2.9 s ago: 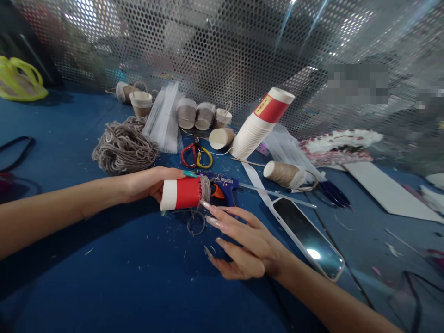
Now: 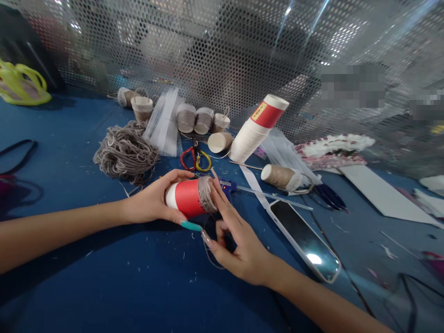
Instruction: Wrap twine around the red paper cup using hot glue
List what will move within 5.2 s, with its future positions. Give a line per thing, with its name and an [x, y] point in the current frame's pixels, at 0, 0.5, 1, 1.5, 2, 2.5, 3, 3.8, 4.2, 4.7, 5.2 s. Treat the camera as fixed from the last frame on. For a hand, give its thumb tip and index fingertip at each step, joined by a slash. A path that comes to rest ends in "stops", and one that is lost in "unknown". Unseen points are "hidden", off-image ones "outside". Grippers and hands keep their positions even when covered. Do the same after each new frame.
red paper cup wrapped with twine: [190, 197] [177, 161] [171, 152] [186, 188] [162, 155] [180, 170] [183, 182] [184, 188] stops
blue hot glue gun: [225, 189] [225, 189] [224, 190] [222, 189] [245, 176] [257, 171] [242, 177] [235, 183] [234, 183] [234, 182] [238, 181]
left hand: [190, 222]/[195, 178] [169, 168]/[182, 163] [158, 155]/[181, 170] [173, 192]/[194, 186] [152, 143]/[175, 158] [170, 174]/[184, 170] [187, 199]/[193, 183] [188, 213]/[198, 190] [190, 213]/[197, 192] [187, 211]/[196, 188] [184, 212]/[197, 186]
right hand: [208, 239]/[213, 184] [219, 215]/[224, 198] [226, 194]/[242, 193] [208, 190]/[234, 186] [232, 186]/[248, 179] [241, 177]/[275, 176] [230, 195]/[266, 196] [228, 200]/[257, 201] [229, 200]/[255, 201] [232, 199]/[255, 199] [234, 197]/[257, 200]

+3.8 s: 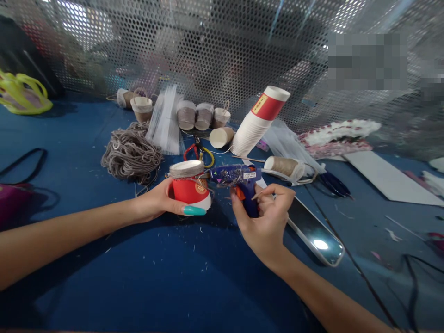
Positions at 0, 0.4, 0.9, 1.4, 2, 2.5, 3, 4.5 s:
red paper cup wrapped with twine: [190, 187] [191, 188] [191, 187] [191, 187] [190, 187] [190, 187] [189, 181] [186, 201]
blue hot glue gun: [239, 179] [238, 178] [238, 177] [242, 176] [243, 175] [245, 174] [245, 171] [238, 178]
left hand: [196, 210]/[203, 187] [197, 210]/[203, 189] [195, 209]/[202, 185] [192, 209]/[202, 184] [193, 212]/[202, 187] [192, 213]/[201, 189] [187, 196]/[198, 184] [191, 179]/[196, 188]
right hand: [232, 195]/[261, 195] [234, 195]/[259, 195] [237, 194]/[259, 193] [239, 192]/[262, 193] [239, 190]/[260, 193] [241, 188]/[259, 191] [231, 183]/[258, 184] [231, 230]/[237, 232]

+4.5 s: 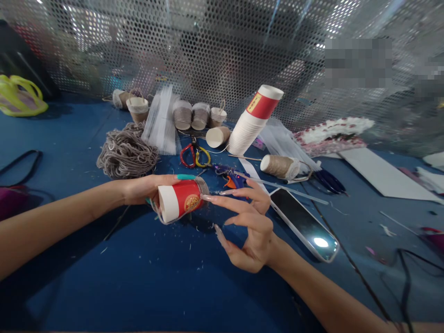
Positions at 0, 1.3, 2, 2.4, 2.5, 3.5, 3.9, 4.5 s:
red paper cup wrapped with twine: [182, 200] [180, 190] [179, 184] [181, 189] [182, 189] [179, 182] [177, 179] [179, 182]
left hand: [186, 178]/[192, 187] [179, 167]/[186, 185] [175, 161]/[188, 180] [178, 166]/[189, 182] [179, 167]/[189, 183] [176, 161]/[189, 183] [174, 158]/[190, 182] [176, 164]/[194, 185]
right hand: [225, 228]/[230, 229] [223, 231]/[228, 233] [220, 229]/[217, 225] [216, 229]/[224, 223] [214, 231]/[220, 224] [213, 234]/[215, 226] unknown

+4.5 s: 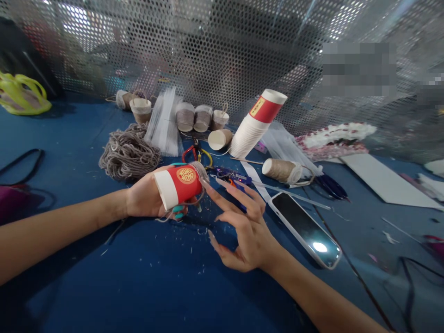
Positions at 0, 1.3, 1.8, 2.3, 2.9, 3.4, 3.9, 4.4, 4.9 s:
red paper cup wrapped with twine: [181, 184] [176, 171] [192, 187] [192, 191] [192, 196] [192, 198] [192, 199] [194, 199] [192, 204]
left hand: [178, 166]/[196, 188] [174, 159]/[189, 175] [191, 196]/[195, 178] [194, 200]/[197, 178] [193, 208]/[202, 181] [193, 210]/[202, 184] [195, 214]/[202, 184] [198, 207]/[198, 190] [199, 203]/[199, 194]
right hand: [213, 232]/[217, 227] [226, 216]/[227, 220] [228, 214]/[232, 204] [221, 223]/[222, 221] [229, 224]/[227, 226] [230, 234]/[229, 238] [228, 227]/[224, 226] [239, 236]/[239, 245] [225, 227]/[224, 223]

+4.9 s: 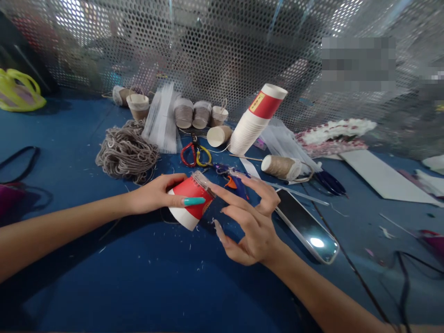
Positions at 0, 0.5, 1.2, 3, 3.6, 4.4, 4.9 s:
red paper cup wrapped with twine: [191, 201] [191, 200] [188, 188] hidden [195, 186] [173, 156] [182, 175]
left hand: [197, 200]/[198, 191] [194, 191]/[196, 186] [184, 172]/[190, 187] unknown
right hand: [223, 223]/[223, 220] [223, 230]/[229, 229] [234, 229]/[236, 231] [223, 215]/[233, 210] [209, 214]/[231, 179] [236, 182]/[227, 185] [235, 182]/[227, 186]

